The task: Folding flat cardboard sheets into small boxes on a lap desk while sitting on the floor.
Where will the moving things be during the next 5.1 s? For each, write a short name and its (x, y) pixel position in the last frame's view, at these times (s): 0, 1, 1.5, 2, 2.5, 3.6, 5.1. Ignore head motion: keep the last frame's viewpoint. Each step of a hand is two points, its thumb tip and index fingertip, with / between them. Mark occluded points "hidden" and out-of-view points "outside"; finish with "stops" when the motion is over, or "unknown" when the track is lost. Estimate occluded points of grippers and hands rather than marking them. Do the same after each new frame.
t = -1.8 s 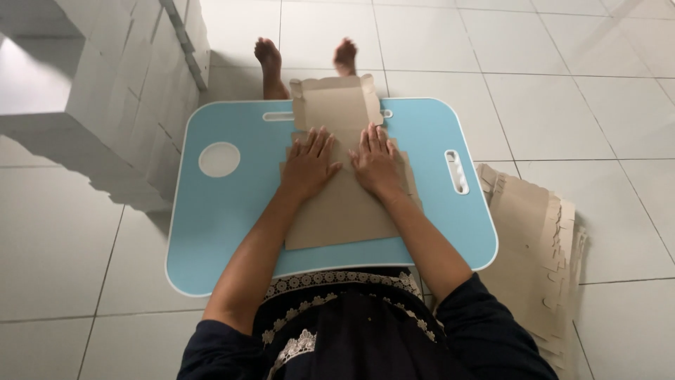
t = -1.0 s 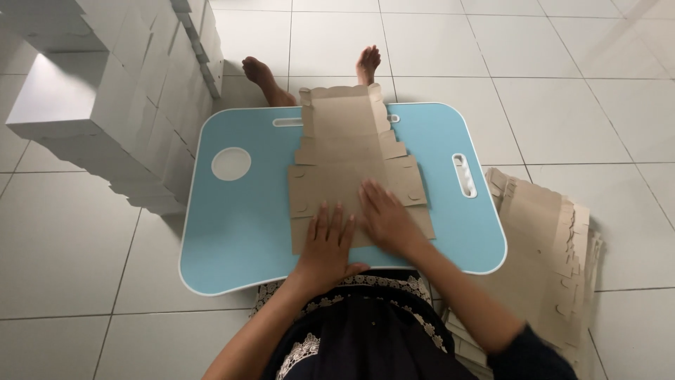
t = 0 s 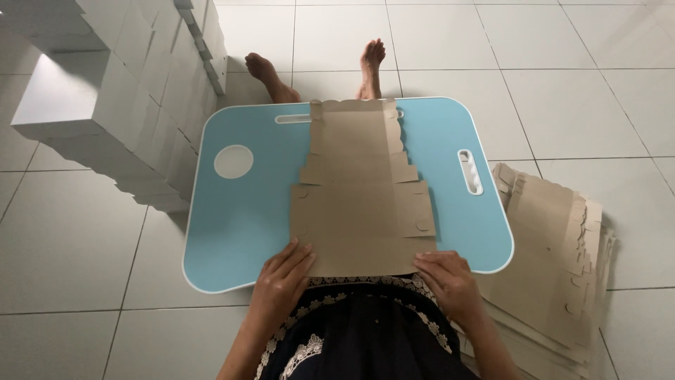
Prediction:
brown and white cardboard box blank: (359, 192) (360, 175) (358, 176) (359, 172) (350, 166) stops
left hand: (306, 276)/(313, 254) (362, 243)/(368, 214) (340, 237)/(323, 206) (356, 230)/(344, 197) (357, 229)/(346, 196) (343, 171)/(331, 144) (350, 245)/(331, 205)
right hand: (418, 271)/(415, 260) (382, 221)/(375, 205) (384, 228)/(389, 207) (355, 211)/(358, 182) (365, 173)/(373, 147) (347, 147)/(361, 123) (365, 170)/(379, 142)

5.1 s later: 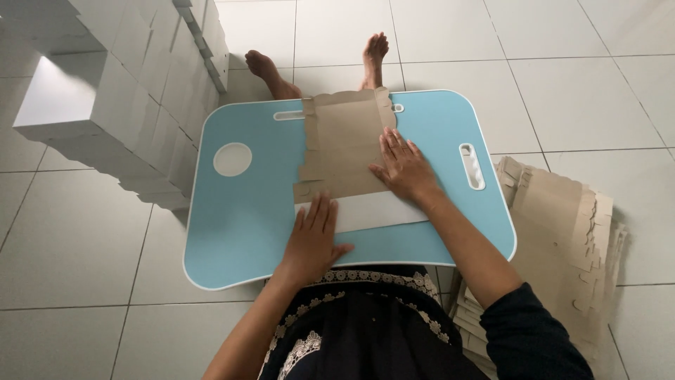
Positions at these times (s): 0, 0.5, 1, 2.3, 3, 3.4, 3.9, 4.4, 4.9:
brown and white cardboard box blank: (354, 165) (357, 203) (357, 174) (354, 162) (356, 165) stops
left hand: (352, 243)/(333, 203) (312, 275)/(323, 246) (301, 223)/(299, 190) (319, 154)/(320, 140) (334, 149)/(336, 128) (354, 152)/(350, 124) (356, 152)/(352, 126) (340, 146)/(338, 123) (333, 144)/(330, 124)
right hand: (368, 167)/(382, 138) (399, 276)/(395, 221) (434, 209)/(430, 214) (377, 123)/(374, 107) (366, 130)/(374, 135) (352, 129)/(355, 131) (382, 131)/(386, 135) (383, 131)/(384, 134) (339, 139)/(345, 126)

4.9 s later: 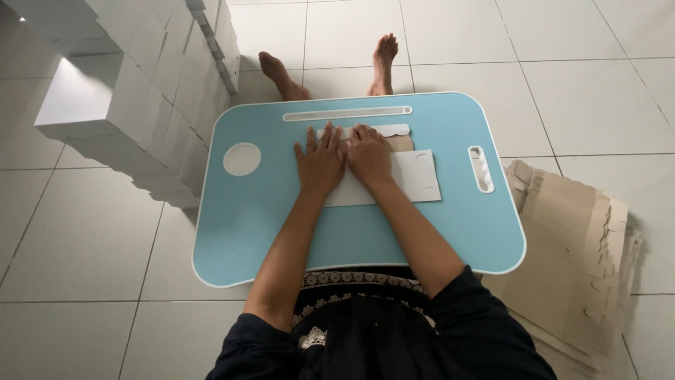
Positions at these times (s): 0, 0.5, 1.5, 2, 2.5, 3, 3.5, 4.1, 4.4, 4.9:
left hand: (342, 149)/(339, 128) (352, 153)/(343, 128) (349, 150)/(333, 128) (373, 152)/(369, 124) (335, 149)/(323, 125) (334, 148)/(323, 126) (377, 154)/(372, 127) (363, 147)/(352, 122) (366, 151)/(352, 125) (370, 151)/(350, 125)
right hand: (347, 143)/(354, 130) (387, 143)/(395, 128) (352, 149)/(371, 130) (384, 146)/(397, 129) (384, 147)/(391, 129) (378, 148)/(390, 130) (389, 148)/(397, 129) (365, 145)/(381, 126) (362, 143)/(381, 125) (369, 142)/(376, 124)

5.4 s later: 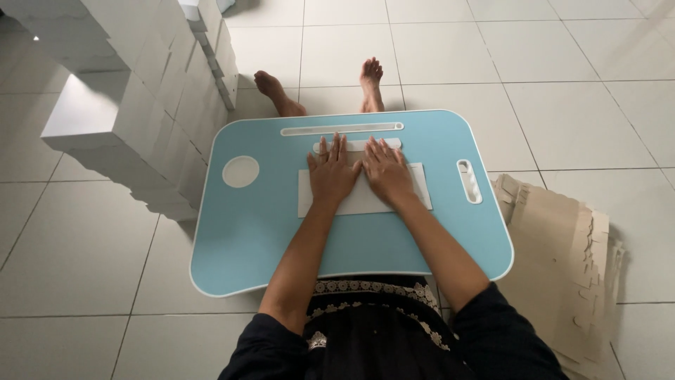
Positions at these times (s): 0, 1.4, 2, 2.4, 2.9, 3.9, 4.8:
brown and white cardboard box blank: (363, 179) (361, 182) (366, 184) (371, 205) (372, 207) (370, 191) (371, 189)
left hand: (362, 162)/(343, 138) (340, 199)/(326, 165) (322, 217)/(326, 215) (343, 257)/(344, 246) (350, 255)/(346, 223) (324, 245)/(312, 212) (320, 246)/(315, 215)
right hand: (364, 163)/(365, 146) (379, 172)/(397, 164) (417, 221)/(413, 214) (391, 257)/(391, 240) (392, 255)/(390, 234) (430, 228)/(424, 209) (424, 226)/(425, 206)

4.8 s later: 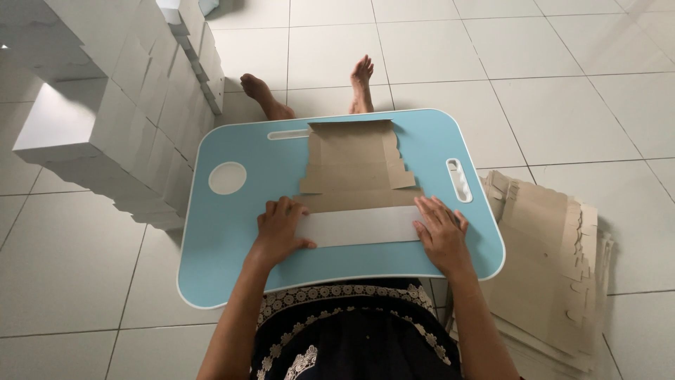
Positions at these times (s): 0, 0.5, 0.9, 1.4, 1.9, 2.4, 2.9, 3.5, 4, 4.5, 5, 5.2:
brown and white cardboard box blank: (359, 187) (358, 187) (351, 192) (350, 195) (351, 198) (352, 195) (349, 193) (348, 195) (345, 195) stops
left hand: (310, 247)/(304, 216) (312, 247)/(310, 213) (297, 243)/(304, 225) (290, 262)/(294, 220) (311, 244)/(313, 264) (376, 281)/(375, 240) (379, 279)/(379, 242) (379, 279)/(379, 242) (377, 278)/(378, 242) (379, 278)/(379, 242) (292, 227)/(297, 200) (281, 219)/(279, 196)
right hand: (413, 222)/(413, 201) (409, 225)/(414, 200) (432, 234)/(431, 194) (432, 253)/(413, 223) (410, 233)/(409, 223) (391, 251)/(390, 240) (432, 198)/(431, 180) (407, 172)/(396, 164) (356, 182)/(363, 162) (353, 188)/(363, 165) stops

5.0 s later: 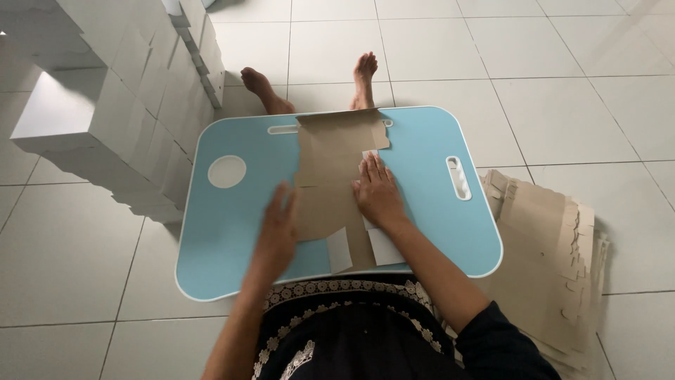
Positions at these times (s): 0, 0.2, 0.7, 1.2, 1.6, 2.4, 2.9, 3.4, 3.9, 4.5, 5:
brown and white cardboard box blank: (345, 191) (343, 192) (349, 191) (352, 191) (349, 198) (344, 203) (346, 200) (346, 203) (346, 203) (350, 203) (351, 205)
left hand: (293, 222)/(298, 195) (281, 214)/(280, 191) (335, 192)/(326, 168) (353, 172)/(346, 146) (357, 177)/(353, 154) (364, 184)/(357, 159) (364, 183)/(359, 158) (366, 183)/(361, 159) (299, 142)/(303, 132) (310, 136)/(310, 116) (326, 142)/(320, 121)
right hand: (354, 181)/(364, 161) (353, 182)/(363, 161) (353, 183)/(362, 161) (357, 183)/(362, 162) (358, 178)/(360, 171) (361, 147)/(360, 137) (390, 128)/(394, 117) (378, 126)/(376, 113) (350, 136)/(366, 120) (350, 135)/(364, 118) (341, 138)/(362, 118)

